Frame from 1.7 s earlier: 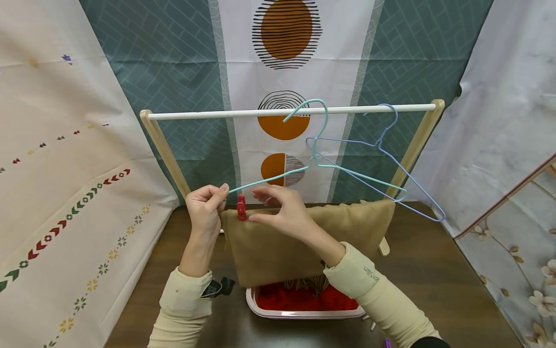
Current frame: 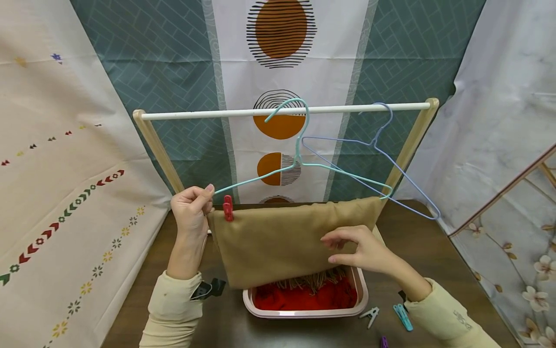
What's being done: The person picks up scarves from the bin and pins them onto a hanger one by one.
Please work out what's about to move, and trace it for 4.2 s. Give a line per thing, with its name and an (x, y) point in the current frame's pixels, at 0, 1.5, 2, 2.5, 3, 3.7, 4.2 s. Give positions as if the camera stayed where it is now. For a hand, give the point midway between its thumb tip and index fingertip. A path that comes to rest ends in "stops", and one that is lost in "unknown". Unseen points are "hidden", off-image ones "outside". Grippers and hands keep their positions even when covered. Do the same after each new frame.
teal clothespin: (403, 316) (403, 316) (403, 316) (403, 316) (407, 315) (395, 286) (387, 270)
right hand: (324, 252) (376, 270) (384, 281) (393, 299) (397, 311) (388, 285) (380, 270)

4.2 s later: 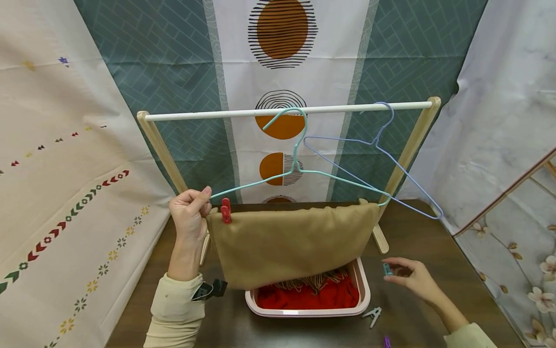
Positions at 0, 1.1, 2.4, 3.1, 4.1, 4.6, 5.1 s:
mint green hanger: (296, 172) (294, 171) (298, 176) (294, 174) (295, 166) (289, 155) (283, 153)
red clothespin: (226, 211) (225, 211) (227, 213) (224, 213) (220, 207) (218, 191) (215, 190)
teal clothespin: (387, 270) (371, 223) (363, 207) (365, 209) (376, 212) (374, 205) (371, 204)
left hand: (204, 196) (204, 196) (205, 198) (202, 196) (196, 189) (178, 171) (159, 165)
right hand: (383, 270) (371, 224) (365, 208) (365, 208) (370, 193) (372, 187) (368, 185)

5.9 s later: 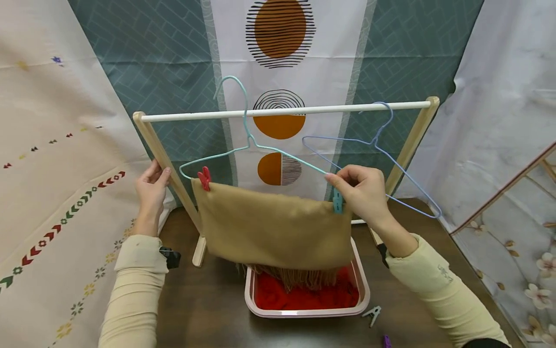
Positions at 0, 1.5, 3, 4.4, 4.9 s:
mint green hanger: (253, 148) (190, 143) (189, 164) stops
tan fringed scarf: (275, 229) (228, 213) (209, 216) (219, 221) (219, 221)
red clothespin: (204, 178) (180, 159) (189, 167) stops
teal clothespin: (338, 201) (237, 194) (215, 227) (237, 215) (237, 215)
right hand: (329, 182) (230, 178) (211, 216) (289, 232) (317, 236)

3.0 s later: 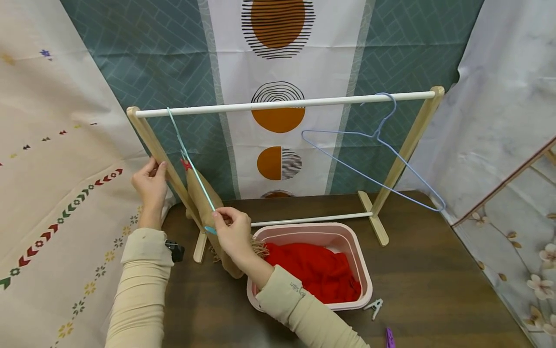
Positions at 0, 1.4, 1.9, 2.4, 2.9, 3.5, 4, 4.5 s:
tan fringed scarf: (207, 215) (218, 219) stops
teal clothespin: (211, 230) (233, 219) stops
left hand: (156, 157) (156, 157) (156, 157) (156, 158) (158, 181) (202, 229) (269, 251) (287, 248)
right hand: (210, 214) (289, 229) (318, 232) (349, 244) (354, 252) (359, 255) (364, 256) (365, 257)

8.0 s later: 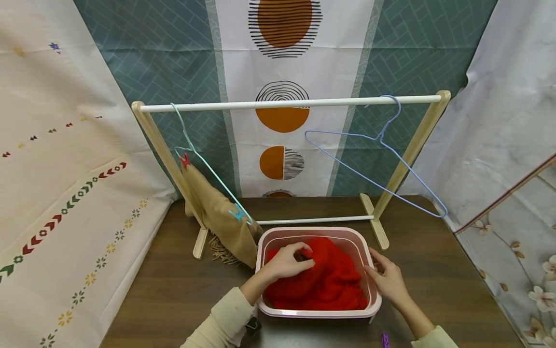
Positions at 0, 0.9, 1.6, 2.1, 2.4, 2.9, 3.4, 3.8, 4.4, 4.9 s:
red scarf: (319, 276) (320, 277) (315, 254) (313, 252) (311, 261) (313, 276) (309, 284) (309, 281) (309, 281) (304, 271)
left hand: (310, 260) (301, 264) (316, 221) (316, 228) (314, 234) (314, 249) (305, 266) (294, 266) (289, 267) (294, 247)
right hand: (363, 258) (363, 258) (364, 259) (364, 258) (378, 243) (408, 204) (418, 180) (407, 189) (402, 196) (409, 199)

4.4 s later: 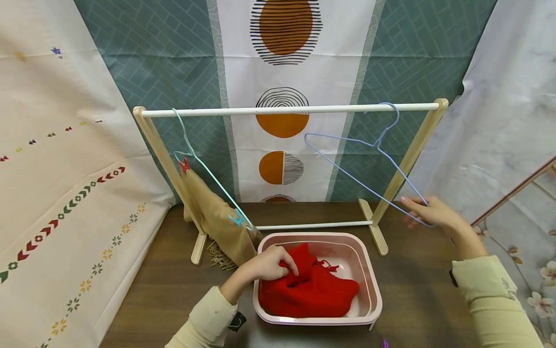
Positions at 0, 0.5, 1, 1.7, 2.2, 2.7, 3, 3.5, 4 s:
red scarf: (309, 287) (305, 276) (304, 255) (317, 213) (317, 208) (315, 210) (313, 215) (313, 236) (325, 248)
lavender blue hanger: (376, 150) (381, 144) (382, 139) (382, 136) (364, 152) (361, 171) (358, 177) (357, 174) (352, 177)
left hand: (289, 273) (295, 252) (299, 221) (301, 152) (304, 130) (302, 124) (304, 123) (315, 172) (316, 206)
right hand: (402, 201) (409, 204) (416, 200) (416, 194) (403, 212) (395, 239) stops

